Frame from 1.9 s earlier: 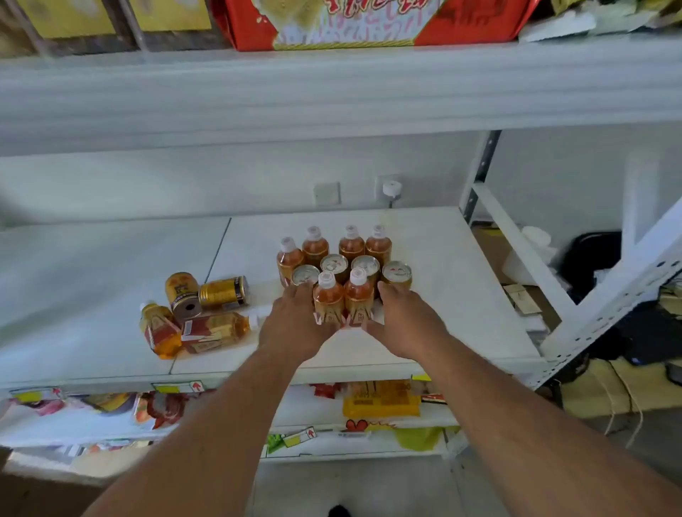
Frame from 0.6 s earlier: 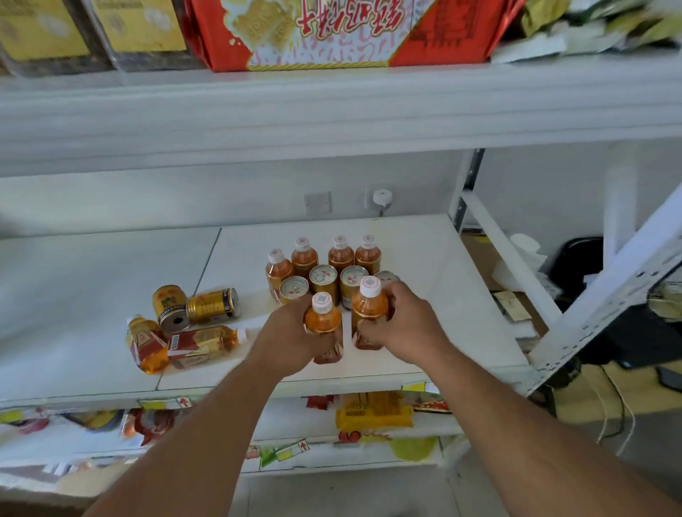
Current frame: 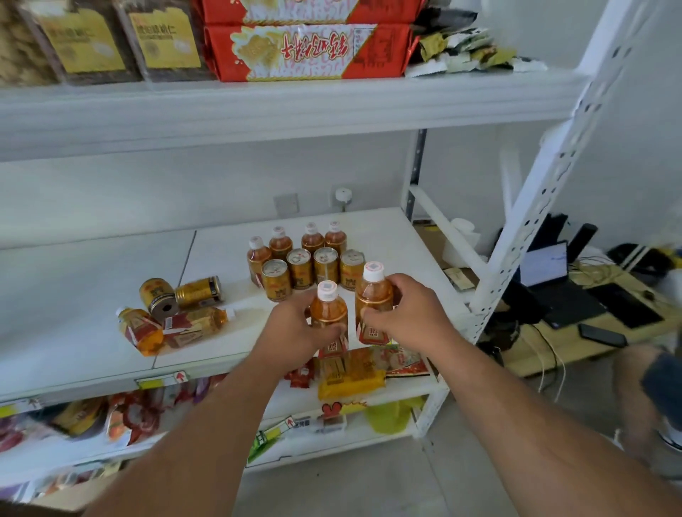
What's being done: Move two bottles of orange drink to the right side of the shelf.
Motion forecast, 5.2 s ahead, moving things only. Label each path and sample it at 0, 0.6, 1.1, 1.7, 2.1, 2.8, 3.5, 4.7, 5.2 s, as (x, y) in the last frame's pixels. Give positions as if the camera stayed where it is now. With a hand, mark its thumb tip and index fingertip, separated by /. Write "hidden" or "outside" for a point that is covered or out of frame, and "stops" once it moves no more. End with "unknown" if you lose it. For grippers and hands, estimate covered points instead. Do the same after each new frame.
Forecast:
orange drink bottle: (329, 318) (413, 322) (407, 279) (399, 235) (389, 216) (384, 217) (388, 213) (380, 218) (380, 218)
orange drink bottle: (374, 304) (456, 305) (448, 256) (429, 223) (416, 213) (401, 221) (406, 212) (400, 217) (400, 217)
left hand: (343, 327)/(336, 303) (433, 330)/(418, 306) (422, 285)/(410, 265) (411, 235)/(400, 218) (399, 217)/(391, 202) (387, 220)/(387, 211) (390, 218)/(380, 203) (372, 309)/(354, 279) (292, 349)/(276, 310)
right hand: (364, 312)/(374, 289) (454, 315)/(458, 288) (443, 259)/(451, 236) (423, 223)/(430, 209) (409, 211)/(418, 201) (397, 224)/(400, 225) (409, 217)/(409, 219) (394, 296)/(400, 268) (324, 327)/(339, 291)

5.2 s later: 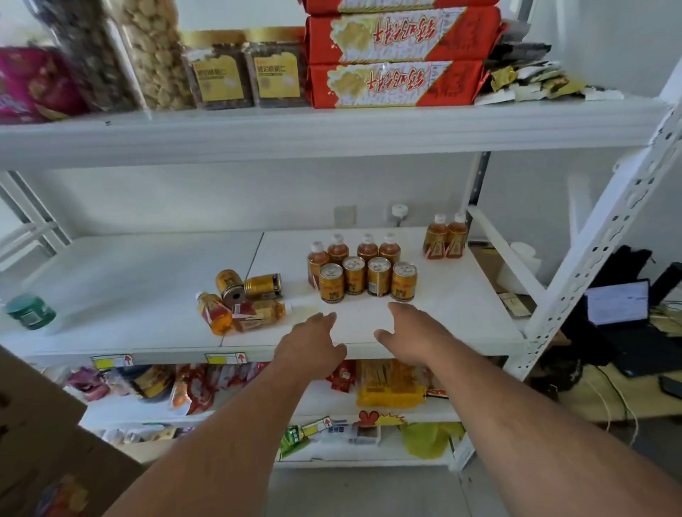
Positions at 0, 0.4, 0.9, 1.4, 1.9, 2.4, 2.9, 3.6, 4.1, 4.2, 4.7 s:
orange drink bottle: (368, 248) (368, 248) (368, 248) (368, 248) (367, 251) (369, 245) (369, 224) (397, 261) (409, 305) (412, 322) (465, 357)
orange drink bottle: (390, 249) (390, 249) (390, 249) (390, 249) (389, 250) (393, 248) (399, 226) (435, 245) (453, 291) (458, 304) (520, 341)
left hand: (344, 343)/(332, 307) (353, 305)/(340, 283) (366, 264)/(359, 244) (366, 252)/(368, 220) (368, 252)/(365, 246) (371, 248)/(367, 243) (381, 222)/(372, 214) (406, 263)/(394, 241) (418, 311)/(408, 284) (422, 327)/(412, 300) (484, 365)/(467, 330)
right hand: (374, 328)/(391, 297) (373, 292)/(386, 272) (386, 261)/(396, 252) (388, 251)/(404, 231) (382, 255)/(385, 252) (385, 247)/(392, 247) (393, 216)/(402, 215) (427, 239)/(430, 232) (443, 285)/(448, 274) (446, 300)/(453, 291) (509, 336)/(513, 325)

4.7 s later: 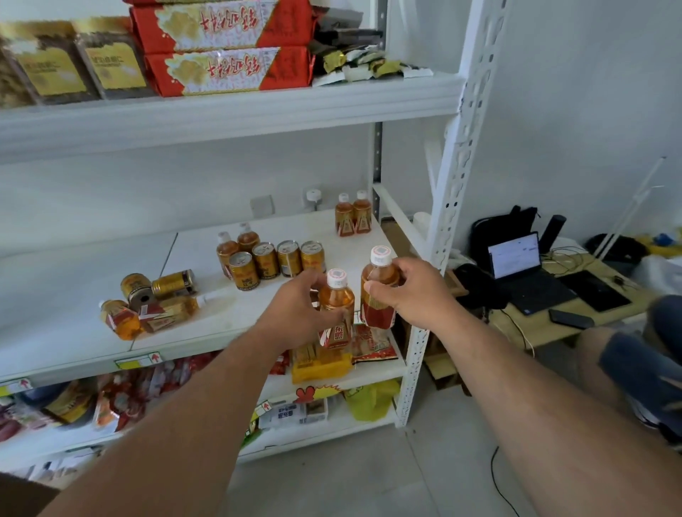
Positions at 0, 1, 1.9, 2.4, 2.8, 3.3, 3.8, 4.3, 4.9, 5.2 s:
orange drink bottle: (336, 309) (349, 228) stops
orange drink bottle: (379, 288) (377, 215) (369, 221) stops
left hand: (348, 312)/(335, 286) (355, 227)/(345, 212) (356, 222)/(347, 209) (346, 230)/(339, 226) (348, 231)/(337, 226) (340, 228)/(328, 211) (336, 255)/(325, 243) (311, 293)/(292, 272) (216, 348)/(201, 316) (206, 327)/(191, 298)
right hand: (367, 284)/(373, 275) (367, 210)/(373, 207) (363, 218)/(365, 220) (362, 226)/(369, 225) (363, 226)/(370, 224) (359, 232)/(369, 224) (349, 250)/(355, 232) (324, 285)/(334, 261) (229, 341)/(251, 306) (215, 320)/(237, 288)

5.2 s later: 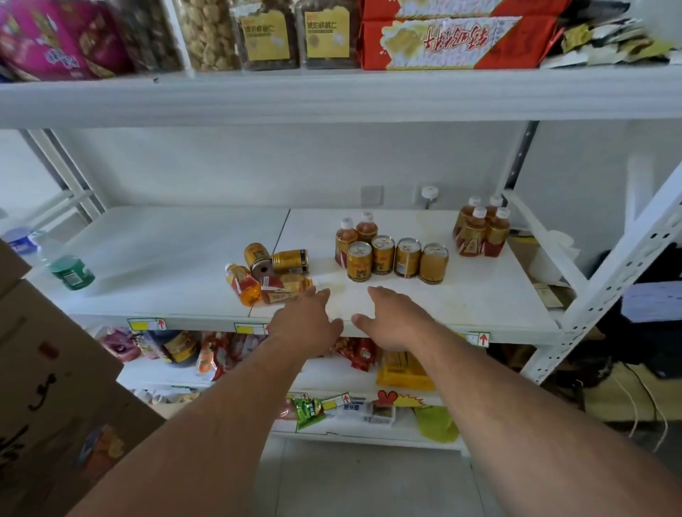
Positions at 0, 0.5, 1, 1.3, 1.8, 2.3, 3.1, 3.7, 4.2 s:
orange drink bottle: (346, 241) (346, 241) (346, 241) (346, 241) (346, 240) (339, 210) (377, 244) (391, 289) (433, 316)
orange drink bottle: (367, 228) (367, 228) (367, 228) (367, 228) (366, 230) (370, 206) (416, 230) (441, 278) (492, 307)
left hand: (341, 318)/(325, 284) (343, 268)/(327, 244) (340, 238)/(330, 218) (344, 246)/(338, 220) (346, 247)/(351, 231) (344, 216)/(343, 197) (383, 249)/(376, 225) (397, 299)/(396, 265) (442, 327)/(441, 292)
right hand: (352, 313)/(371, 283) (361, 262)/(373, 257) (366, 234)/(382, 225) (365, 230)/(380, 214) (361, 236)/(361, 223) (362, 203)/(366, 195) (409, 229)/(411, 213) (430, 281)/(436, 257) (481, 311)/(485, 285)

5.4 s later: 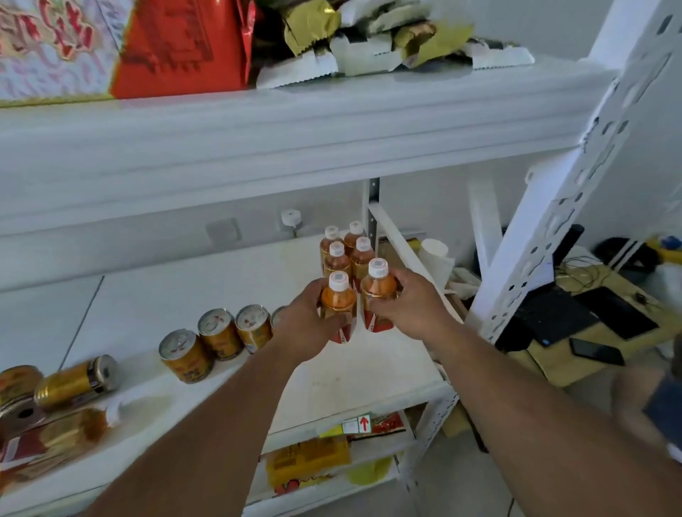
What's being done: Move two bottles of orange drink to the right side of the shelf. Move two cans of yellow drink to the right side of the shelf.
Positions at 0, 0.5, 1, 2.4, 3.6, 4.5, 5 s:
orange drink bottle: (339, 307) (346, 299) (343, 292) (343, 286) stops
orange drink bottle: (378, 295) (375, 288) (373, 284) stops
left hand: (347, 313)/(334, 280) (358, 302)/(355, 277) (343, 291)/(330, 277) (344, 361)/(333, 318) outside (166, 484)/(157, 410) (231, 365)/(222, 329)
right hand: (362, 297)/(373, 269) (358, 284)/(363, 276) (361, 284)/(371, 273) (361, 349)/(372, 305) outside/(237, 484) (196, 466)/(237, 394) (258, 366)/(287, 340)

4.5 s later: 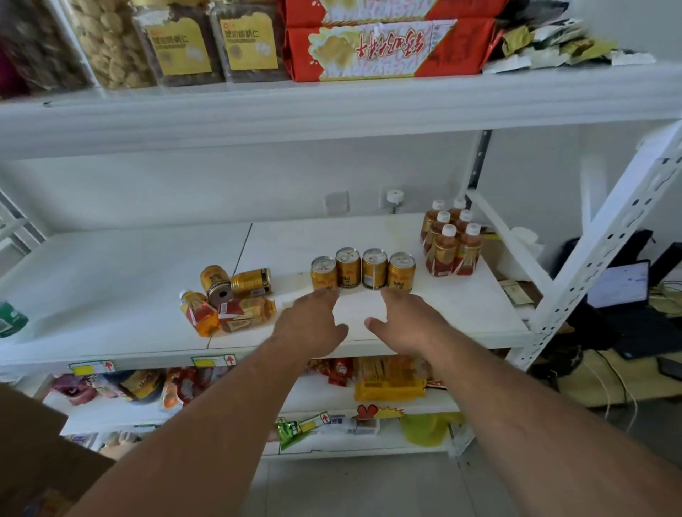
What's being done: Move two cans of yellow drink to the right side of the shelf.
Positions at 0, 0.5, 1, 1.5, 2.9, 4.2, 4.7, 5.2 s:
yellow drink can: (374, 269) (374, 269) (377, 269) (380, 253) (338, 312) (378, 284) (383, 241) (379, 235)
yellow drink can: (401, 273) (401, 273) (399, 273) (413, 256) (384, 303) (419, 270) (417, 233) (403, 232)
left hand: (348, 323)/(337, 285) (375, 274)/(367, 252) (382, 268)/(377, 251) (386, 256)/(381, 243) (344, 323)/(338, 285) (388, 287)/(380, 262) (389, 241)/(385, 219) (385, 235)/(382, 222)
right hand: (365, 318)/(383, 289) (387, 284)/(402, 276) (390, 278)/(406, 259) (400, 261)/(419, 238) (364, 306)/(384, 273) (406, 267)/(421, 241) (405, 230)/(417, 217) (394, 229)/(403, 226)

